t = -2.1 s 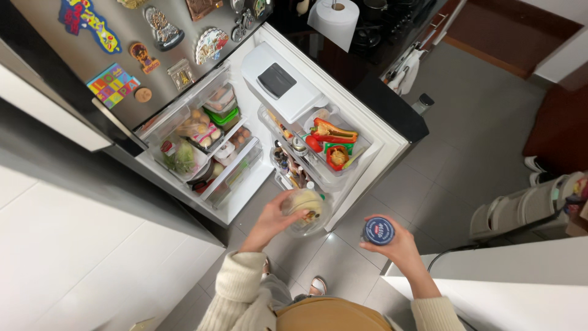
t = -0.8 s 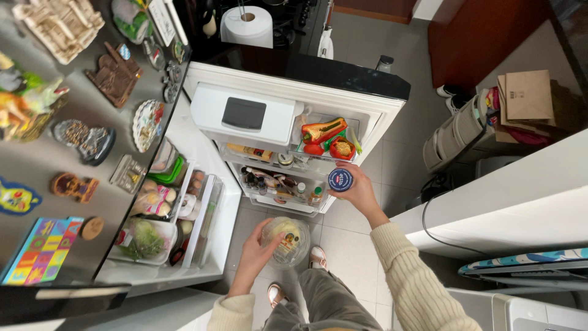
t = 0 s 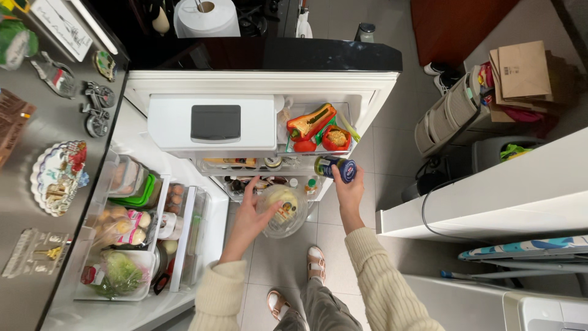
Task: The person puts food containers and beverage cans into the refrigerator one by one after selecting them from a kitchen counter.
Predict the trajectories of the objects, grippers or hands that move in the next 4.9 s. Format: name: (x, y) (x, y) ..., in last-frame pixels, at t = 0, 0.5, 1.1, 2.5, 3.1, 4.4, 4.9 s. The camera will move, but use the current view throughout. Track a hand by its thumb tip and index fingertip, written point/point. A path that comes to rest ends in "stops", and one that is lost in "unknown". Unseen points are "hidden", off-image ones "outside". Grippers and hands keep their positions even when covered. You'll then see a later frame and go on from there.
pesto jar with blue lid: (335, 168) (325, 161) (321, 162) hidden hidden hidden (291, 157)
round clear plastic food container: (281, 211) (288, 195) (288, 195) (283, 195) (232, 223) (64, 215) hidden
left hand: (284, 203)/(260, 176) (289, 184)/(261, 159) (287, 183)/(260, 155) (284, 184)/(259, 159) (228, 229)/(211, 214) (95, 208)/(61, 226) (66, 217)/(49, 228)
right hand: (332, 167)/(351, 166) (311, 160)/(332, 147) (311, 165)/(331, 147) (315, 176)/(319, 164) (320, 169)/(315, 166) (176, 225)/(167, 201) (190, 223)/(181, 206)

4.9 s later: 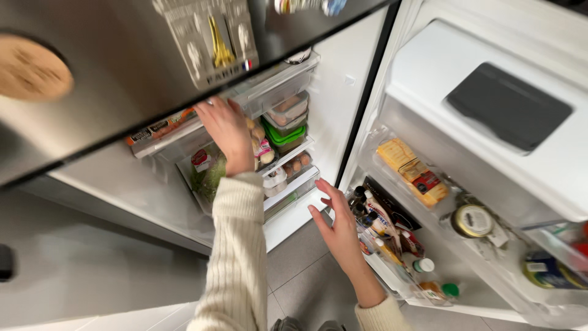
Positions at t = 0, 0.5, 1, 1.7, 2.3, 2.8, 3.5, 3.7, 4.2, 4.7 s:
lower refrigerator door: (478, 175) (478, 175) (507, 206) (460, 222) (349, 211) (310, 208) (287, 185) stops
left hand: (230, 101)/(213, 96) (329, 318)/(329, 276) outside/(421, 296) outside/(312, 324) outside/(162, 324) outside outside outside outside outside
right hand: (310, 208)/(320, 181) (466, 284)/(442, 278) outside outside outside (115, 330)/(171, 269) outside outside outside outside

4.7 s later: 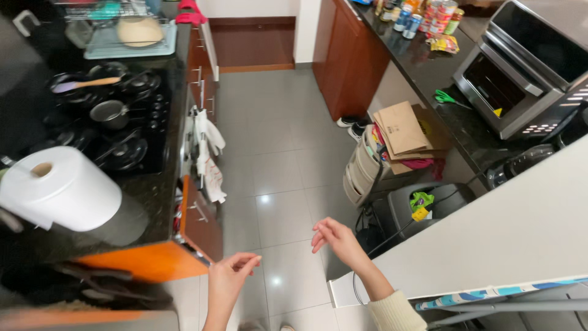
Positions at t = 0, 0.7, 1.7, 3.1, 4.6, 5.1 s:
blue Bahia beverage can: (413, 26) (413, 26) (413, 26) (413, 26) (393, 26) (388, 19)
left hand: (257, 259)/(257, 260) (258, 114)/(257, 106) (321, 43)/(326, 45) outside (401, 6)/(399, 5) (399, 1)/(392, 0)
right hand: (320, 225)/(316, 233) (341, 121)/(335, 123) (370, 45)/(365, 48) (413, 14)/(419, 10) outside (398, 12)/(408, 4)

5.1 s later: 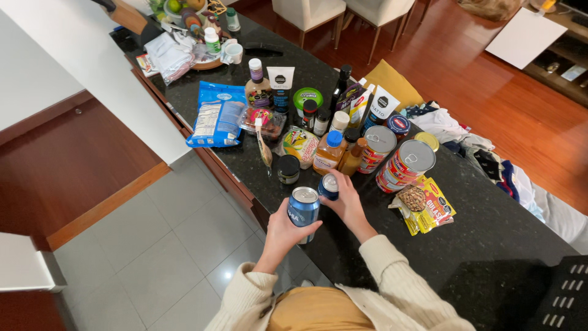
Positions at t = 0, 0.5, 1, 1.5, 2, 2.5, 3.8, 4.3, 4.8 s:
blue Bahia beverage can: (303, 209) (298, 211) (286, 222) (265, 243) (207, 252) (111, 295) outside outside outside
blue Bahia beverage can: (329, 188) (358, 188) (343, 212) (302, 230) (229, 239) (125, 268) outside outside outside
left hand: (322, 225)/(301, 203) (318, 229)/(296, 201) (312, 226)/(291, 202) (275, 249)/(261, 232) (187, 261)/(189, 249) (82, 307)/(78, 295) outside outside unknown
right hand: (319, 199)/(329, 168) (348, 197)/(368, 167) (342, 197)/(337, 193) (283, 230)/(284, 218) (204, 230)/(214, 225) (72, 282)/(105, 263) outside outside outside

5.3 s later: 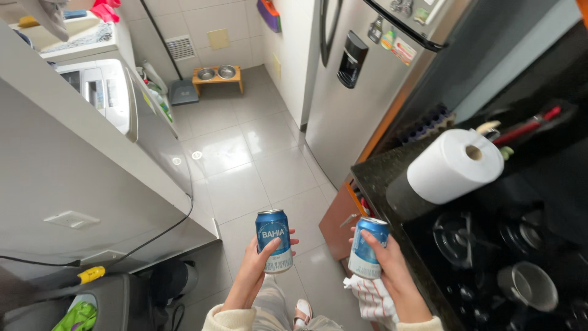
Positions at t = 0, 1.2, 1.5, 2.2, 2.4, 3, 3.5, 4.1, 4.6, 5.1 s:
lower refrigerator door: (358, 92) (358, 92) (358, 92) (358, 92) (355, 96) (354, 96) (345, 88) (345, 132) (341, 151) (337, 165)
blue Bahia beverage can: (274, 241) (253, 48) (274, 3) outside outside outside (263, 4) (247, 19) (249, 26) (261, 35)
blue Bahia beverage can: (368, 247) (323, 61) (324, 26) (316, 22) (298, 24) (267, 27) (245, 26) (235, 57) (236, 73) (260, 64)
left hand: (280, 237)/(283, 225) (262, 50)/(259, 43) (281, 10)/outside outside outside (302, 2)/outside (250, 8)/(271, 6) (233, 21)/(254, 23) (236, 29)/(255, 30) (249, 36)/(268, 38)
right hand: (363, 233)/(360, 226) (316, 52)/(326, 52) (313, 19)/(326, 20) (315, 14)/(326, 21) (298, 16)/(308, 27) (268, 17)/(281, 34) (251, 15)/(260, 31) (240, 46)/(248, 64) (241, 63)/(248, 82) (265, 53)/(276, 71)

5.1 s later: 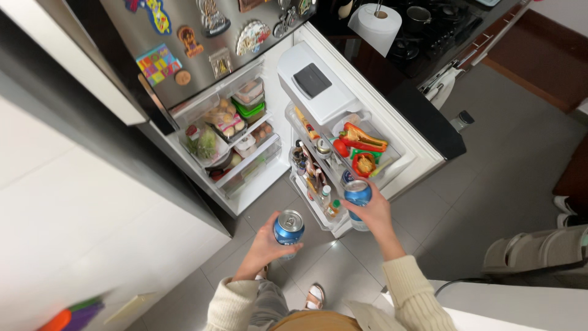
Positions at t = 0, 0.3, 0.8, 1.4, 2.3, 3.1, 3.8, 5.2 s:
lower refrigerator door: (363, 133) (376, 153) stops
blue Bahia beverage can: (288, 232) (279, 210) (266, 198) (288, 210) (314, 211) (320, 213) stops
blue Bahia beverage can: (358, 203) (363, 197) (364, 186) (325, 213) (329, 223) (338, 216) hidden hidden
left hand: (302, 249)/(290, 219) (288, 225)/(284, 198) (273, 210)/(272, 189) (293, 218)/(293, 202) (315, 219)/(316, 206) (322, 222)/(322, 208) stops
right hand: (337, 203)/(359, 179) (347, 191)/(371, 181) (351, 175)/(377, 170) (314, 212)/(330, 201) (321, 221)/(336, 219) (333, 216)/(345, 212) (335, 213)/(338, 206) (321, 220)/(327, 209)

